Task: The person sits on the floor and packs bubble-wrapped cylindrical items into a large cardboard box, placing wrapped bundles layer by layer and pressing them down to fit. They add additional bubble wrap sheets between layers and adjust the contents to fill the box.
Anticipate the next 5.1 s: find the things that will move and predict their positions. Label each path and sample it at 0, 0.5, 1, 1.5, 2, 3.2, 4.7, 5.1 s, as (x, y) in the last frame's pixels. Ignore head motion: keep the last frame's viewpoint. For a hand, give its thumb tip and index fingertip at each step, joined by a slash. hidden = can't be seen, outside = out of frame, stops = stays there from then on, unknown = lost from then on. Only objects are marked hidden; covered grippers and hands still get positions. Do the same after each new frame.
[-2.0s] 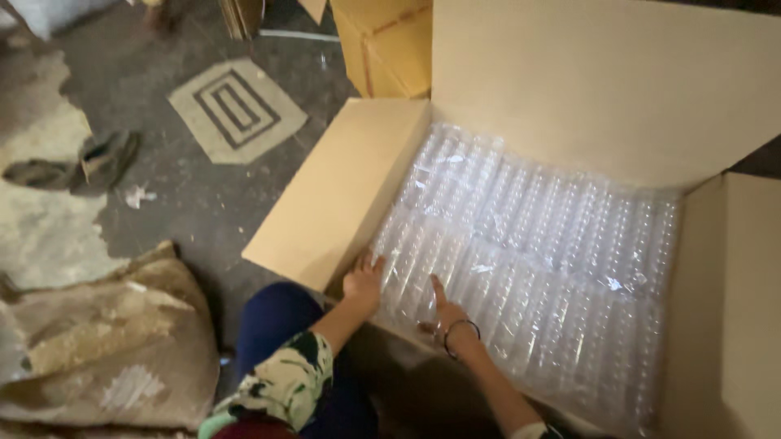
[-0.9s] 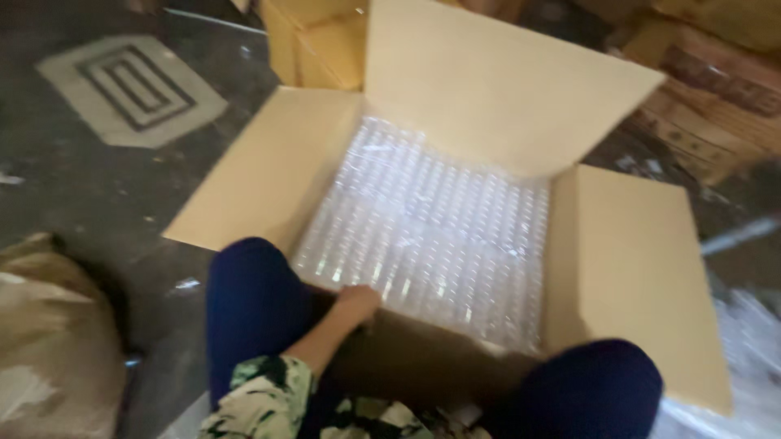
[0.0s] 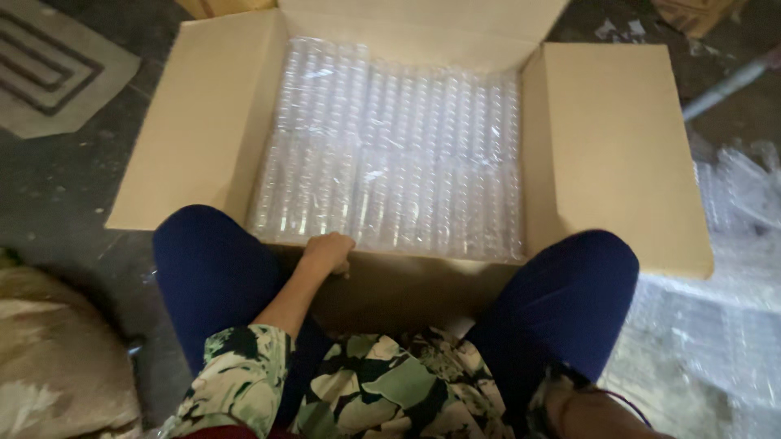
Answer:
plastic-wrapped bundle of clear bottles: (492, 210) (492, 210) (492, 210) (492, 210) (492, 210) (476, 229) (441, 247) (443, 247)
left hand: (344, 278)/(347, 256) (371, 276)/(381, 241) (352, 269)/(352, 248) (401, 267)/(395, 254) (490, 207)/(490, 217) (502, 175)/(502, 185) (488, 225)/(493, 221) (491, 222)/(488, 224)

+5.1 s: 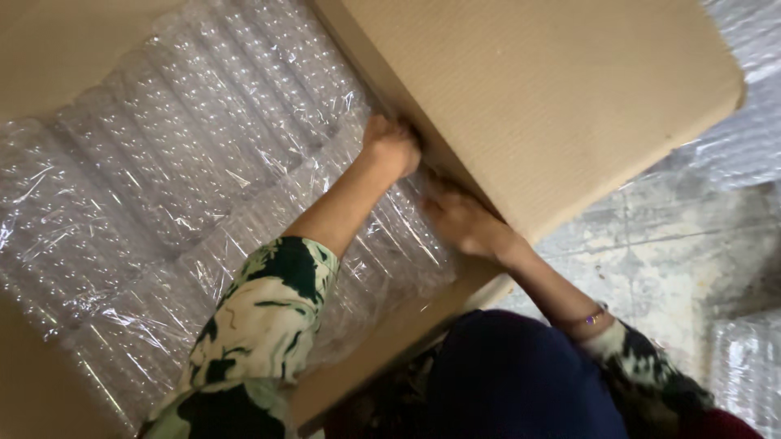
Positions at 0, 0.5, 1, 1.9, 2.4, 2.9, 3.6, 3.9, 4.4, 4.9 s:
plastic-wrapped bundle of clear bottles: (381, 219) (398, 213) (385, 221) (387, 219) (384, 230) (367, 231) (363, 240) (353, 237) (359, 239) (354, 235)
left hand: (407, 148)/(407, 147) (416, 141)/(412, 146) (408, 165)/(403, 167) (401, 159)/(401, 163) (412, 171)/(414, 164) (386, 176)/(391, 164) (395, 180)/(395, 181) (390, 181)/(387, 185) (396, 175)/(395, 184) (389, 174)/(391, 181)
right hand: (432, 208)/(426, 189) (403, 167)/(401, 169) (432, 179)/(428, 180) (401, 166)/(406, 167) (426, 198)/(421, 192) (397, 167)/(401, 153) (383, 170)/(383, 148) (381, 172)/(378, 146) (376, 152)/(373, 117) (365, 145)/(368, 112)

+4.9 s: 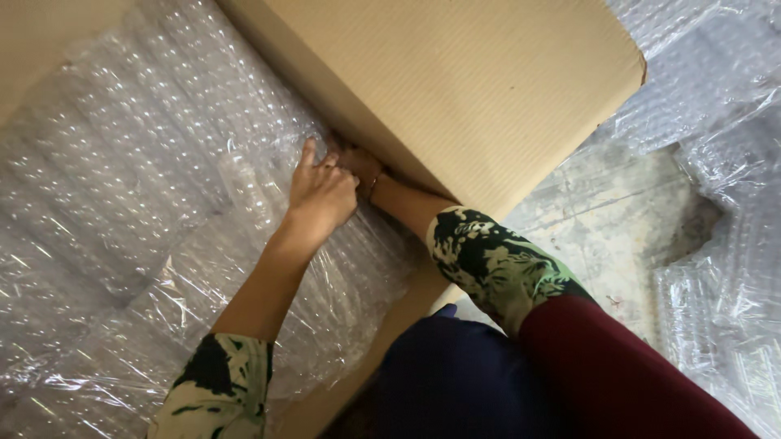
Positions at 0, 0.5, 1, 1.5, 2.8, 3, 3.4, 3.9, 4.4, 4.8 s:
plastic-wrapped bundle of clear bottles: (320, 250) (327, 251) (349, 222) (353, 205) (339, 208) (344, 210) (353, 190) (358, 192) (357, 191) (357, 183)
left hand: (346, 184)/(349, 190) (348, 187)/(349, 192) (372, 151)/(375, 147) (381, 267)/(337, 213) (360, 228)/(318, 195) (399, 218)/(354, 175) (430, 204)/(377, 159) (334, 236)/(280, 202) (283, 237)/(232, 218) (308, 233)/(262, 204)
right hand: (317, 158)/(316, 125) (325, 162)/(327, 156) (386, 184)/(388, 183) (372, 160)/(382, 123) (374, 186)/(375, 150) (391, 172)/(393, 143) (390, 173)/(363, 131) (407, 182)/(366, 122) (406, 181)/(375, 121) (404, 183)/(362, 123)

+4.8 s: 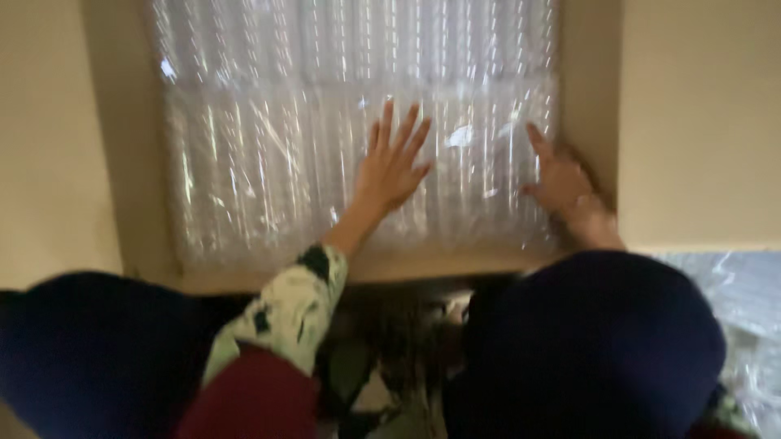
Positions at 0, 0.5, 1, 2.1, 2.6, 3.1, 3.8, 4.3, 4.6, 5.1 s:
plastic-wrapped bundle of clear bottles: (244, 173) (244, 173) (244, 173) (236, 216) (247, 209) (229, 180) (249, 177) (246, 177) (256, 171) (283, 162)
left hand: (429, 165)/(422, 116) (391, 165)/(378, 125) (389, 203)/(369, 150) (144, 104)/(111, 93) (24, 187)/(82, 154) (298, 207)/(286, 208) (308, 205)/(306, 216) (307, 184)/(286, 185) (328, 196)/(280, 192) (329, 200)/(286, 191)
right hand: (521, 192)/(537, 122) (446, 166)/(443, 130) (385, 156)/(380, 106) (265, 190)/(226, 183) (243, 223)/(211, 193) (245, 174)/(244, 180) (259, 214)/(259, 208) (258, 177)/(268, 171) (267, 177)/(270, 177) (279, 187)/(277, 171)

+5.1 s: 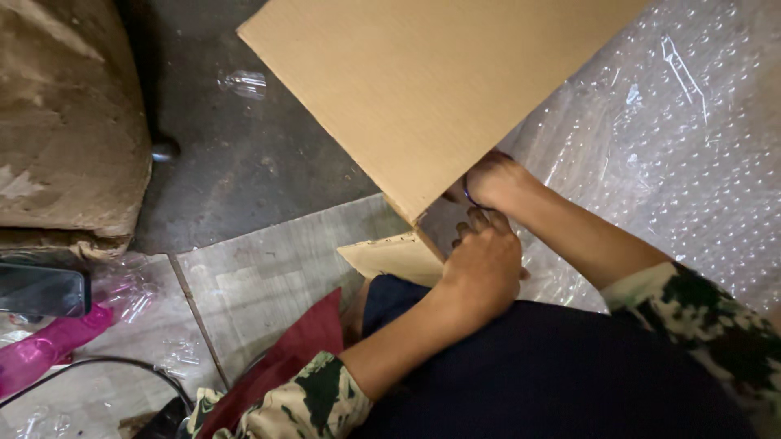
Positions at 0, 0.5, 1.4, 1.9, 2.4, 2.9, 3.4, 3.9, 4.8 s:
plastic-wrapped bundle of clear bottles: (537, 219) (533, 216) (546, 211) (548, 212) (551, 213) (547, 206) (542, 201) (552, 227) (551, 224)
left hand: (523, 274)/(484, 221) (494, 231)/(478, 228) (542, 238)/(474, 166) (492, 216)/(494, 159) (526, 212)/(526, 204) (551, 213)/(507, 212) (553, 228)/(509, 188) (561, 271)/(514, 212) (567, 273)/(523, 231)
right hand: (444, 184)/(446, 164) (471, 194)/(445, 171) (560, 236)/(537, 195) (531, 210)/(526, 200) (558, 217)/(545, 203) (588, 224)/(580, 203) (591, 169)/(570, 162) (445, 185)/(436, 164) (442, 196)/(428, 181)

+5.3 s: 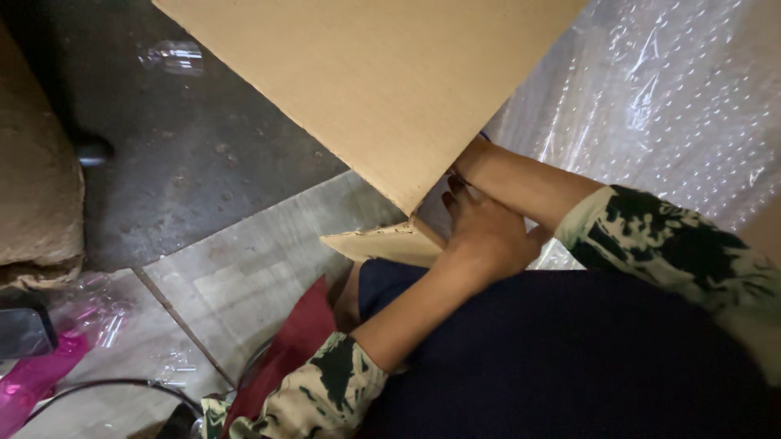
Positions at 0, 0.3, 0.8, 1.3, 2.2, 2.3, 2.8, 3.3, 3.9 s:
plastic-wrapped bundle of clear bottles: (531, 183) (521, 187) (481, 194) (489, 149) (488, 148) (492, 139) (499, 138) (499, 135) (516, 163)
left hand: (555, 228)/(509, 180) (548, 227)/(502, 182) (455, 170)/(452, 109) (486, 113)/(453, 104) (466, 133)/(504, 59) (467, 116)/(515, 43) (463, 110)/(504, 37) (457, 120)/(476, 58) (485, 155)/(507, 92)
right hand: (399, 144)/(391, 132) (392, 138)/(389, 129) (529, 151)/(507, 117) (562, 198)/(618, 171) (533, 150)/(538, 161) (538, 153)/(525, 147) (520, 151)/(554, 149) (598, 91)/(602, 75) outside

